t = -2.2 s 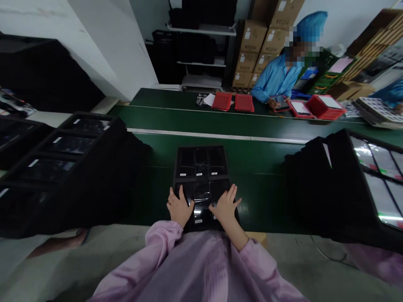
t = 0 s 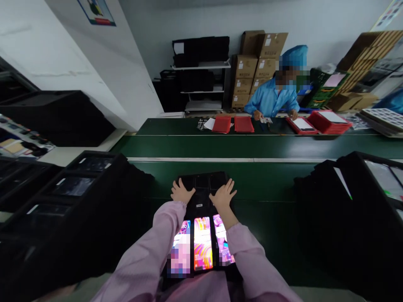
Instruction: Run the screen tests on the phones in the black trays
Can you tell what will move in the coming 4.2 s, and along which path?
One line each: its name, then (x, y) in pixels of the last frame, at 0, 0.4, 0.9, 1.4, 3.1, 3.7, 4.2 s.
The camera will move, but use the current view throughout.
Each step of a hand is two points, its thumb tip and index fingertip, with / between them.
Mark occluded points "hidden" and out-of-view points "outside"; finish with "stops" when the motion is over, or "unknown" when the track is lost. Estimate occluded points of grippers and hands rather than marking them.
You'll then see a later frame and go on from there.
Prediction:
black tray holding six phones: (201, 218) (201, 218) (201, 218) hidden (203, 209) stops
right hand: (211, 194)/(223, 185) (213, 191)/(220, 181) (205, 194)/(205, 188) (207, 200)/(202, 196) (201, 262)/(202, 259) (228, 242)/(224, 236) (236, 229)/(229, 221)

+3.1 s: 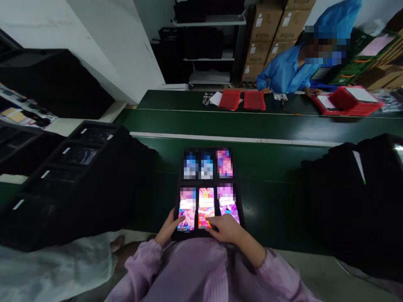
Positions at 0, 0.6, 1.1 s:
left hand: (182, 216)/(178, 206) (182, 196)/(180, 193) (176, 203)/(185, 206)
right hand: (203, 228)/(205, 226) (229, 215)/(225, 209) (237, 204)/(231, 197)

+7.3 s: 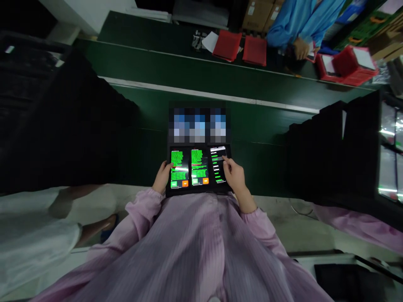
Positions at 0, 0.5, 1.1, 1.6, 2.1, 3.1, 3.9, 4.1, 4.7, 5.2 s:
left hand: (172, 162)/(172, 161) (170, 182)/(169, 166) (172, 181)/(170, 167) (172, 180)/(172, 167) (173, 178)/(171, 167) (170, 178)/(171, 167) (169, 164)/(169, 154) (175, 145)/(168, 134) (179, 140)/(168, 124) (179, 136)/(170, 129)
right hand: (222, 162)/(218, 159) (199, 190)/(194, 184) (218, 183)/(213, 179) (227, 175)/(220, 171) (223, 174)/(217, 172) (200, 185)/(196, 180) (218, 167)/(212, 165) (223, 153)/(218, 153) (201, 145)/(197, 141) (221, 139)/(217, 136)

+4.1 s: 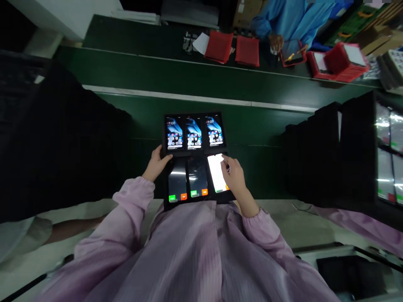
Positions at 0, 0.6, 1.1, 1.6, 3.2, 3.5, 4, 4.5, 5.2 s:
left hand: (171, 154)/(163, 143) (175, 148)/(162, 132) (175, 144)/(165, 136) (171, 137)/(166, 132) (167, 129)/(170, 133) (166, 130)/(170, 133) (168, 122)/(170, 127) (168, 125)/(172, 131) (165, 131)/(169, 137)
right hand: (221, 161)/(216, 161) (198, 152)/(193, 148) (218, 145)/(214, 143) (221, 144)/(217, 141) (216, 129)/(214, 125) (212, 126)/(212, 123) (202, 127)/(200, 124) (208, 135)/(203, 132) (202, 131)/(196, 128)

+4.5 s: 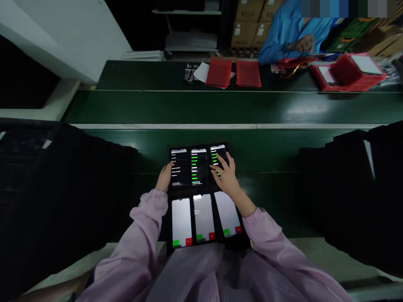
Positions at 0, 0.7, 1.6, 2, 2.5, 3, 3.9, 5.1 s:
black tray holding six phones: (201, 190) (202, 191) (201, 190) (202, 190) (202, 189) (202, 189) (202, 189) (215, 191)
left hand: (170, 160)/(175, 164) (167, 167)/(172, 171) (167, 165)/(172, 167) (168, 182)/(171, 178) (171, 180)/(173, 179) unknown
right hand: (212, 170)/(207, 166) (205, 166)/(200, 162) (223, 161)/(218, 157) (230, 174)/(222, 171) (208, 183)/(203, 180) (223, 173)/(217, 170) (209, 180)/(203, 176) (256, 213)/(251, 224)

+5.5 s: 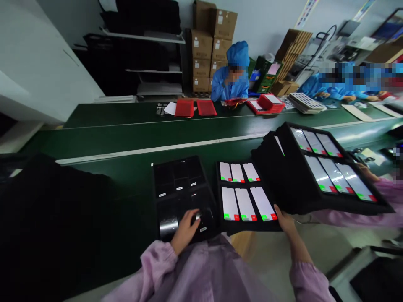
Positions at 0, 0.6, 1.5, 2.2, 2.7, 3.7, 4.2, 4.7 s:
left hand: (199, 217)/(200, 211) (169, 217)/(151, 207) (176, 217)/(156, 204) (176, 214)/(158, 202) (175, 214)/(158, 201) (170, 220)/(152, 206) (159, 218)/(142, 208) (161, 229)/(154, 219)
right hand: (271, 199)/(269, 206) (232, 192)/(229, 191) (195, 216)/(206, 197) (196, 213)/(208, 198) (191, 221)/(192, 214) (190, 221)/(191, 210) (189, 232)/(185, 229) (207, 214)/(205, 211)

